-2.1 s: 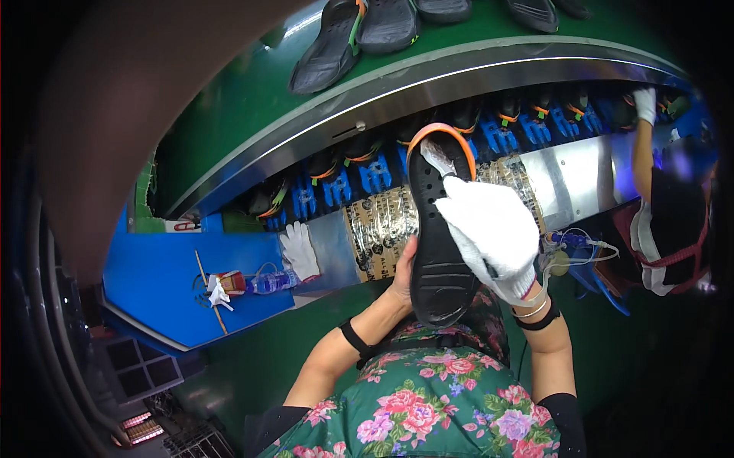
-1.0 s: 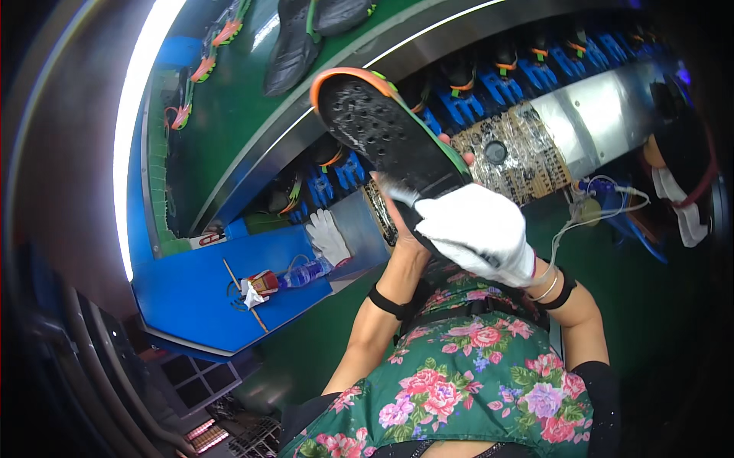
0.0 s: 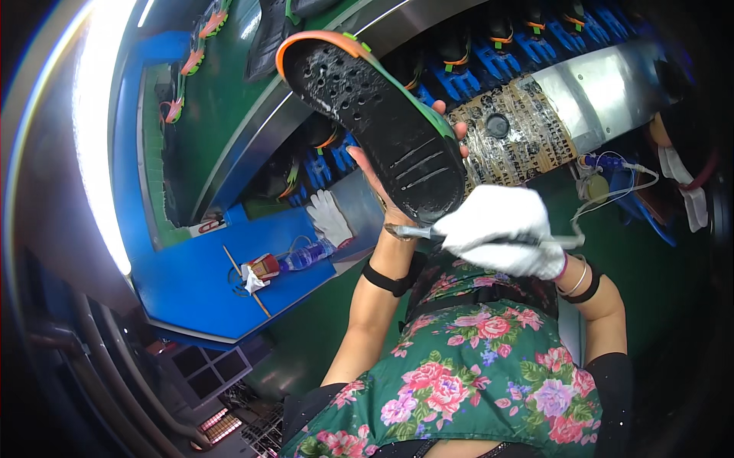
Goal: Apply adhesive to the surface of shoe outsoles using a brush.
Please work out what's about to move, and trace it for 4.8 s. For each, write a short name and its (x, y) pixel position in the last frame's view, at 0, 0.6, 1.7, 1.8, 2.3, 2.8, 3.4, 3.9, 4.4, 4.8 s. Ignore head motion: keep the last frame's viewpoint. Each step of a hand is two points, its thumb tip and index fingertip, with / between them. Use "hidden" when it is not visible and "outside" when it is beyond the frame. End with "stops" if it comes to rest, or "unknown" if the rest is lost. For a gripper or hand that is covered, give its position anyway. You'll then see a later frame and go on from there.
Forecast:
adhesive brush with feed tube: (422, 232) (422, 222) (443, 178) (448, 157) (433, 141) (461, 179) (448, 193) (469, 172) (447, 178) (444, 162)
black outsole with orange-green trim: (381, 124) (416, 125) (434, 132) (426, 129) (409, 127) (294, 178) hidden hidden hidden (171, 196)
black outsole with orange-green trim: (268, 34) (268, 34) (268, 34) (268, 34) (268, 34) hidden hidden (231, 129) (425, 229) (423, 188)
left hand: (341, 149)/(406, 95) (348, 122)/(433, 103) (389, 138)/(449, 120) (384, 137)/(443, 115) (376, 145)/(446, 112) (269, 230)/(320, 156) (208, 160)/(210, 142) (213, 187)/(206, 180) (370, 174)/(408, 164) (383, 174)/(468, 163)
right hand: (459, 243)/(456, 240) (462, 253)/(440, 248) (479, 206)/(461, 197) (479, 187)/(470, 178) (464, 169)/(457, 154) (487, 181)/(483, 161) (463, 193)/(459, 180) (492, 171)/(486, 159) (484, 182)/(470, 165) (475, 174)/(465, 159)

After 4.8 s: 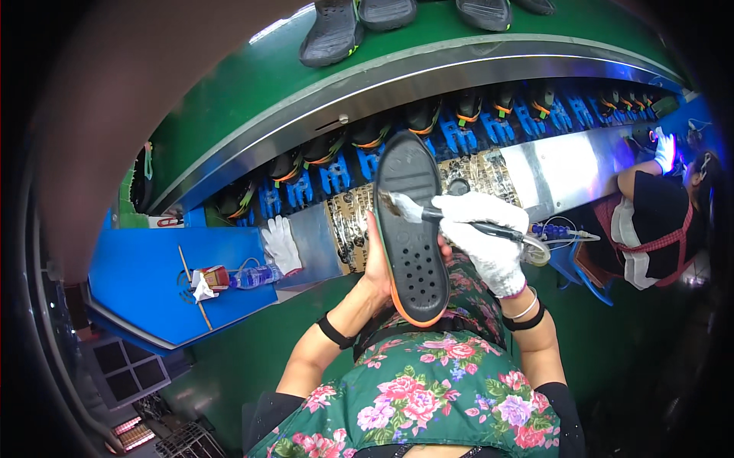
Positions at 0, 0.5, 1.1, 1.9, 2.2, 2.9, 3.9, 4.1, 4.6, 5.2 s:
adhesive brush with feed tube: (424, 213) (370, 196) (373, 193) (382, 228) (380, 242) (399, 240) (396, 250) (399, 246) (411, 240) (393, 265)
black outsole with orange-green trim: (412, 229) (402, 217) (388, 202) (378, 197) (368, 186) (354, 168) (357, 159) (358, 160) (389, 177) (425, 195)
left hand: (358, 214)/(435, 219) (356, 219)/(421, 201) (341, 220)/(400, 203) (318, 204)/(398, 187) (309, 198)/(396, 178) (284, 195)/(376, 153) (274, 194)/(376, 151) (277, 189)/(375, 143) (301, 170)/(408, 150) (377, 165)/(421, 181)
right hand: (448, 227)/(443, 213) (408, 228)/(396, 218) (396, 248)/(381, 227) (415, 262)/(401, 248) (411, 268)/(400, 258) (424, 266)/(418, 252) (422, 282)/(415, 271) (423, 272)/(422, 264) (432, 270)/(428, 262) (427, 292)/(411, 285)

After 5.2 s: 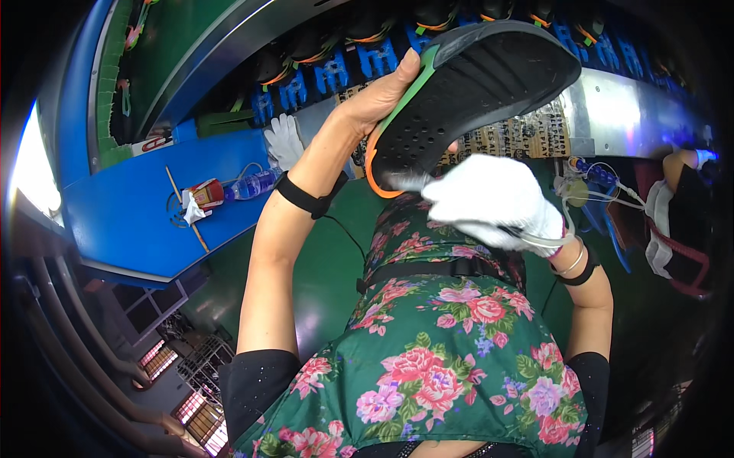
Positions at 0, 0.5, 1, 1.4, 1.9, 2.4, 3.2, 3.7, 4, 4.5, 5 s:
adhesive brush with feed tube: (415, 182) (463, 114) (475, 133) (492, 56) (440, 90) (447, 68) (423, 161) (431, 129) (415, 161) (425, 146) (408, 204)
black outsole with orange-green trim: (464, 94) (426, 110) (447, 116) (460, 129) (444, 100) (406, 54) (385, 41) (387, 44) (395, 46) (434, 70) (435, 77)
left hand: (399, 47)/(456, 77) (412, 106)/(441, 106) (375, 123)/(442, 118) (409, 130)/(470, 124) (395, 108)/(465, 105) (361, 68)/(447, 36) (329, 56)/(434, 11) (318, 55)/(435, 26) (318, 45)/(432, 23) (356, 38)/(447, 44) (368, 43)/(446, 44)
right hand: (455, 222)/(437, 212) (490, 152)/(485, 136) (497, 178)/(499, 170) (500, 148)/(486, 109) (478, 158)/(467, 134) (479, 144)/(474, 123) (463, 185)/(460, 175) (460, 177)/(457, 169) (454, 190)/(452, 182) (452, 200)/(439, 187) (454, 225)/(440, 215)

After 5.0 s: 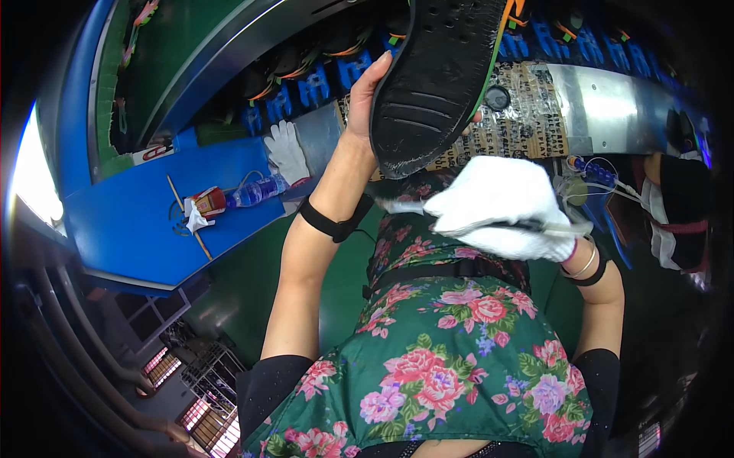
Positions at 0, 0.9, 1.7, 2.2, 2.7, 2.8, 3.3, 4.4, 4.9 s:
adhesive brush with feed tube: (413, 207) (460, 44) (433, 145) (459, 127) (437, 127) (423, 123) (372, 66) (378, 103) (380, 167)
black outsole with orange-green trim: (436, 80) (437, 112) hidden hidden hidden hidden hidden hidden hidden
black outsole with orange-green trim: outside outside (166, 23) (120, 114) (391, 188) (409, 182) (394, 139) (381, 118) (360, 102)
left hand: (368, 47)/(446, 47) (393, 105)/(458, 106) (145, 77)/(160, 56) (168, 100)/(152, 99) (341, 103)/(384, 105) (344, 120)/(409, 117) (328, 132)/(404, 102) (323, 118)/(390, 88) (293, 113)/(400, 83)
right hand: (459, 227)/(445, 217) (487, 82)/(475, 67) (453, 147)/(450, 132) (486, 130)/(484, 116) (473, 142)/(467, 110) (462, 136)/(454, 105) (410, 115)/(394, 97) (416, 167)/(394, 145) (426, 191)/(411, 179)

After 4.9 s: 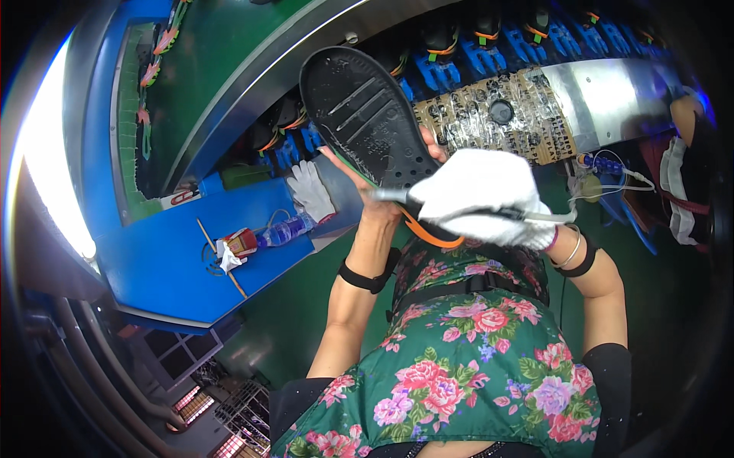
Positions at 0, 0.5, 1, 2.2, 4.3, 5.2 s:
adhesive brush with feed tube: (399, 196) (403, 184) (426, 190) (428, 198) (443, 160) (412, 124)
black outsole with orange-green trim: (374, 140) (348, 121) (337, 117) (369, 110) (417, 146) (427, 130)
left hand: (314, 155)/(406, 115) (282, 163)/(373, 97) (270, 168)/(375, 105) (281, 147)/(377, 77) (354, 164)/(421, 140) (387, 150)/(451, 130)
right hand: (443, 212)/(428, 203) (439, 222)/(426, 217) (453, 207)/(451, 197) (464, 227)/(458, 217) (476, 192)/(470, 182) (454, 174)/(438, 161)

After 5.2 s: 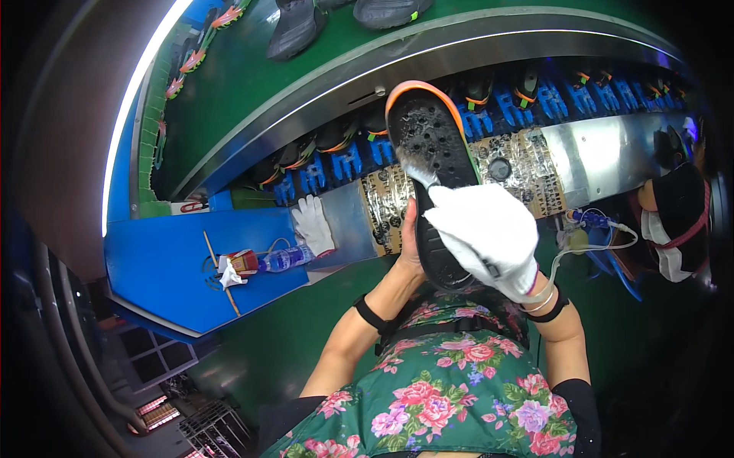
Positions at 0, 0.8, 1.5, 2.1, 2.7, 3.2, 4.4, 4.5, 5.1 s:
adhesive brush with feed tube: (427, 177) (425, 189) (409, 243) (411, 242) (411, 143) (428, 204) (441, 202) (440, 201) (408, 151)
black outsole with orange-green trim: (436, 183) (389, 151) (387, 147) (426, 154) (412, 186) hidden hidden hidden hidden
black outsole with orange-green trim: (296, 29) (296, 29) (296, 29) (296, 29) (296, 29) hidden (433, 244) (434, 244) (423, 216)
left hand: (397, 196)/(456, 184) (356, 169)/(429, 131) (336, 165)/(427, 140) (369, 150)/(416, 143) (372, 194)/(423, 182) (170, 188)/(184, 147) (375, 204)/(438, 201) (376, 216)/(451, 212) (368, 209)/(433, 182)
right hand: (456, 223)/(445, 211) (449, 236)/(440, 226) (440, 266)/(433, 260) (444, 267)/(431, 260) (443, 175)/(434, 161) (450, 208)/(447, 194) (467, 212)/(462, 189) (466, 210)/(461, 187) (433, 206)/(411, 184)

